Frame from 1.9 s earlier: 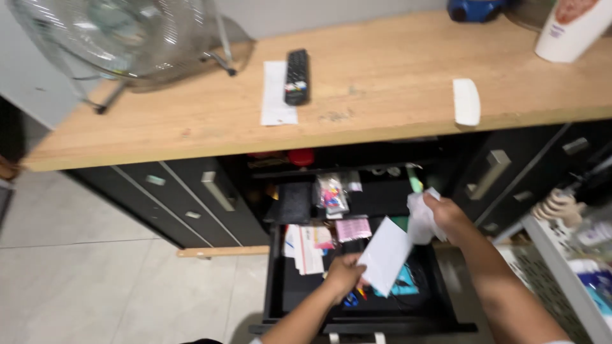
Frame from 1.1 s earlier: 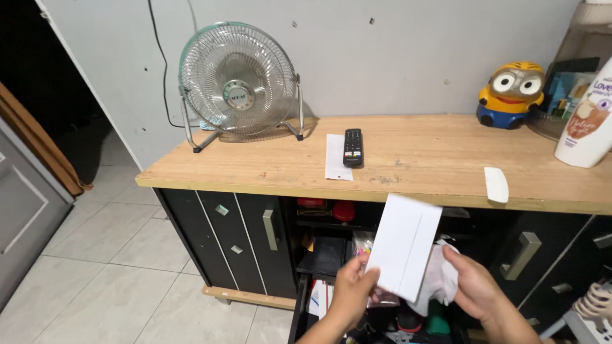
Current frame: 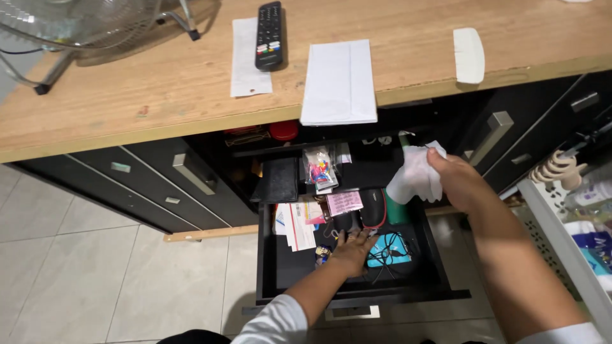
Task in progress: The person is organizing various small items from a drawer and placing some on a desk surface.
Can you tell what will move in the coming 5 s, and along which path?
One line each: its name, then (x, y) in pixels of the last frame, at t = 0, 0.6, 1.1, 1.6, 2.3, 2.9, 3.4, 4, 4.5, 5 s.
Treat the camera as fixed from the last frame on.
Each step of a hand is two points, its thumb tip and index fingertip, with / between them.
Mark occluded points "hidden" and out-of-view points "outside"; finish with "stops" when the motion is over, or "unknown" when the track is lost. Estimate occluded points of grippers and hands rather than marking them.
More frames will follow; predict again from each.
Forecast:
white wipe cloth: (416, 176) (418, 174) (411, 176) (402, 181) (381, 200) (362, 250) (386, 258) (324, 281) (348, 269) (342, 257)
black wired mouse: (344, 226) (344, 226) (344, 226) (330, 229) (302, 236) (305, 235) (299, 242) (306, 251) hidden hidden
left hand: (365, 273)/(375, 236) (372, 268)/(384, 253) (371, 256)/(373, 251) (336, 219)/(338, 215) (273, 176)/(279, 178) (281, 174)/(287, 177) (284, 180)/(288, 181) (288, 180)/(290, 180) (309, 260)/(303, 219) (218, 120)/(201, 68)
right hand: (431, 150)/(416, 164) (430, 149)/(416, 163) (426, 152)/(411, 164) (415, 155)/(401, 165) (379, 180)/(375, 191) (342, 236)/(338, 235) (362, 239)/(362, 242) (310, 266)/(301, 217) (335, 228)/(331, 209) (321, 224)/(309, 212)

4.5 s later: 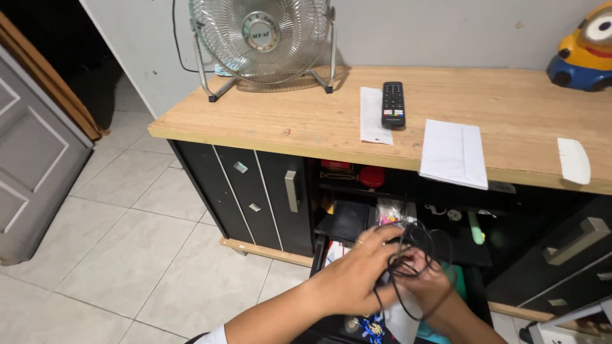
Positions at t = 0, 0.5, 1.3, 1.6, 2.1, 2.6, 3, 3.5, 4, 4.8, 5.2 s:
white wipe cloth: (402, 320) (404, 302) (409, 294) (420, 294) (434, 298) (431, 309) (427, 307) (414, 314) (404, 306) (443, 271) (473, 190)
patterned strap with yellow buttons: (374, 329) (374, 329) (374, 329) (374, 329) (374, 329) (374, 329) (371, 296) (374, 284) (376, 280) (415, 215) (450, 131)
blue ribbon: (371, 332) (371, 332) (371, 332) (371, 332) (371, 332) (371, 332) (369, 306) (365, 295) (369, 292) (372, 314) (372, 314)
left hand: (398, 285)/(405, 246) (349, 148)/(361, 108) (371, 148)/(372, 89) (387, 259)/(394, 236) (348, 312)/(355, 286) (349, 318)/(357, 285) (360, 303)/(362, 296) (362, 276)/(367, 281) (363, 279)/(368, 285) (393, 224)/(395, 211) (432, 123)/(428, 108)
right hand: (396, 274)/(396, 255) (391, 264)/(378, 250) (399, 264)/(392, 253) (413, 267)/(406, 250) (422, 279)/(428, 245) (417, 290)/(417, 264) (413, 289)/(412, 264) (397, 288)/(394, 278) (393, 282)/(390, 271) (442, 227)/(443, 214) (476, 139)/(471, 137)

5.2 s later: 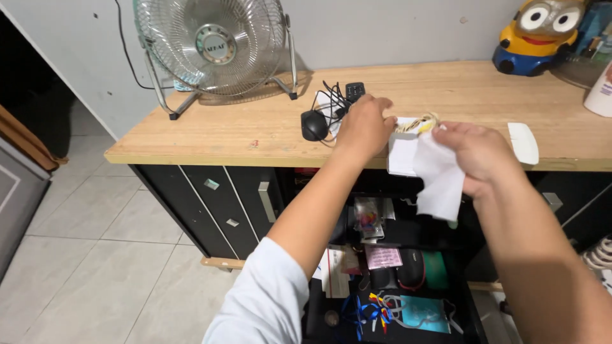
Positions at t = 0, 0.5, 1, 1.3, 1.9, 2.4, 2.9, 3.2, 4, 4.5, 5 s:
white wipe cloth: (439, 180) (456, 293) (445, 298) (436, 298) (439, 292) (429, 273) (470, 304) (465, 311) (454, 303) (448, 318) (435, 324)
pink plastic box: (383, 256) (383, 256) (383, 256) (378, 256) (395, 233) (387, 183) stops
black case with red zipper: (411, 269) (411, 269) (411, 269) (411, 269) (411, 269) (411, 269) (411, 269) (415, 258) (411, 229) (407, 227) (407, 227)
black leather pouch with strap: (383, 278) (383, 278) (383, 278) (383, 278) (383, 278) (383, 278) (383, 278) (383, 278) (383, 278) (379, 264) (375, 267)
left hand: (395, 119)/(390, 105) (385, 235)/(382, 228) (362, 275)/(364, 276) (369, 266)/(365, 269) (372, 247)/(372, 245) (366, 199)/(369, 201) (397, 281)/(391, 280) (431, 280)/(396, 250) (423, 251)/(394, 219) (385, 272)/(365, 263) (386, 284)/(364, 271)
right hand: (436, 131)/(432, 129) (426, 239)/(416, 227) (421, 278)/(422, 271) (417, 277)/(418, 266) (413, 269)/(412, 242) (410, 248)/(413, 223) (437, 271)/(443, 260) (434, 283)/(439, 271) (427, 278)/(432, 268) (420, 291)/(422, 282) (408, 300)/(410, 289)

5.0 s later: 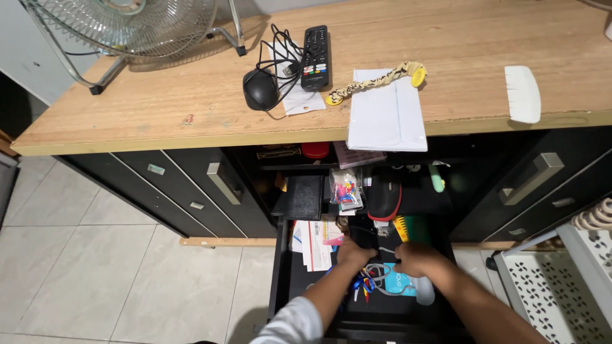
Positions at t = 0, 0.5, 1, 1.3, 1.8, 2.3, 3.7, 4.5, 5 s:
white wipe cloth: (424, 290) (398, 298) (386, 268) (395, 262) (377, 283) (423, 237) (449, 310) (470, 253) (466, 212)
black leather pouch with strap: (362, 237) (359, 249) (366, 210) (377, 206) (356, 167) (385, 106) (373, 96) stops
green glasses case: (418, 229) (418, 229) (418, 229) hidden hidden hidden (400, 270) (463, 133) (456, 98)
left hand: (374, 255)/(351, 242) (367, 286)/(352, 265) (358, 262)/(349, 222) (351, 231)/(348, 208) (341, 231)/(323, 178) (384, 145)/(334, 117) (396, 274)/(395, 284) (449, 144)/(469, 156) (413, 131)/(424, 140)
right hand: (396, 270)/(398, 257) (374, 282)/(378, 280) (372, 239)/(373, 250) (381, 227)/(379, 242) (371, 248)/(372, 216) (422, 186)/(434, 145) (399, 289)/(418, 282) (472, 178)/(502, 142) (468, 139)/(493, 101)

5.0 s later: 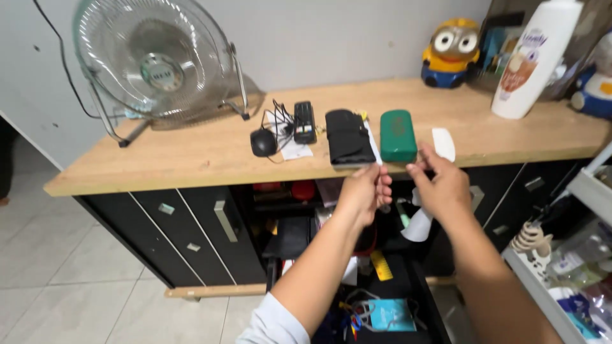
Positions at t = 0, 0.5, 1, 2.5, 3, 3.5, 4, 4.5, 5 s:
white wipe cloth: (418, 222) (403, 280) (409, 298) (420, 203) (393, 203) (400, 178) (414, 194) (361, 235) (344, 265)
turquoise cloth sleeve: (392, 315) (392, 315) (389, 307) (395, 145) (369, 146) (383, 120) (386, 132) (388, 137) (388, 137)
grey lanyard: (361, 309) (361, 309) (344, 307) (359, 212) (319, 197) (251, 183) (330, 194) (342, 153) (320, 229)
left hand: (375, 166)/(384, 173) (362, 281)/(359, 286) (382, 335)/(372, 298) (346, 250)/(349, 255) (267, 191)/(285, 195) (174, 208)/(188, 202) (276, 176)/(302, 185) (341, 132)/(348, 119) (289, 252)/(261, 168)
right hand: (411, 168)/(423, 143) (395, 255)/(392, 244) (392, 275)/(391, 265) (426, 141)/(420, 144) (397, 142)/(397, 145) (386, 124)/(405, 133) (387, 136)/(424, 128) (335, 198)/(323, 185) (318, 233)/(313, 233)

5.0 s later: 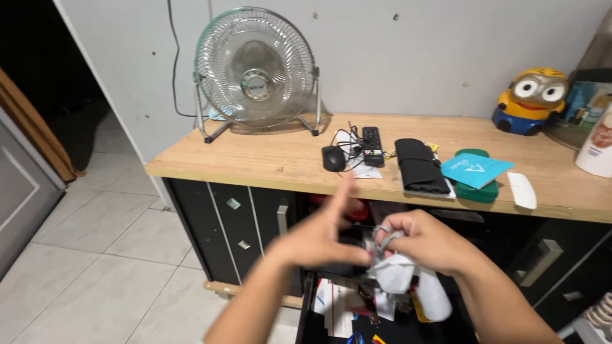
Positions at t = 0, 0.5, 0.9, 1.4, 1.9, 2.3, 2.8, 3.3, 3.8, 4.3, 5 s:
white wipe cloth: (409, 282) (394, 260) (389, 273) (401, 267) (424, 325) (420, 339) (415, 343) outside outside outside (432, 301)
grey lanyard: (382, 243) (343, 202) (387, 142) (386, 167) stops
blue ribbon: (356, 339) (356, 339) (356, 339) (356, 339) (356, 339) outside (354, 339) (362, 327) (370, 325) (378, 310) (393, 277)
left hand: (362, 255)/(347, 172) (313, 179)/(326, 197) (374, 124)/(381, 125) (382, 167)/(372, 149) (374, 289)/(368, 283) outside/(346, 326) (355, 329)/(352, 328) (365, 312)/(367, 318) (360, 328)/(353, 329) (381, 304)/(381, 310) (369, 294)/(369, 289)
right hand: (386, 245)/(380, 244) (376, 214)/(372, 211) (380, 223)/(373, 224) (398, 234)/(393, 225) (413, 306)/(408, 292) (411, 322)/(406, 314) (401, 324)/(397, 318) (385, 320)/(386, 321) (395, 319)/(394, 315) (383, 319)/(383, 310) (434, 272)/(431, 270)

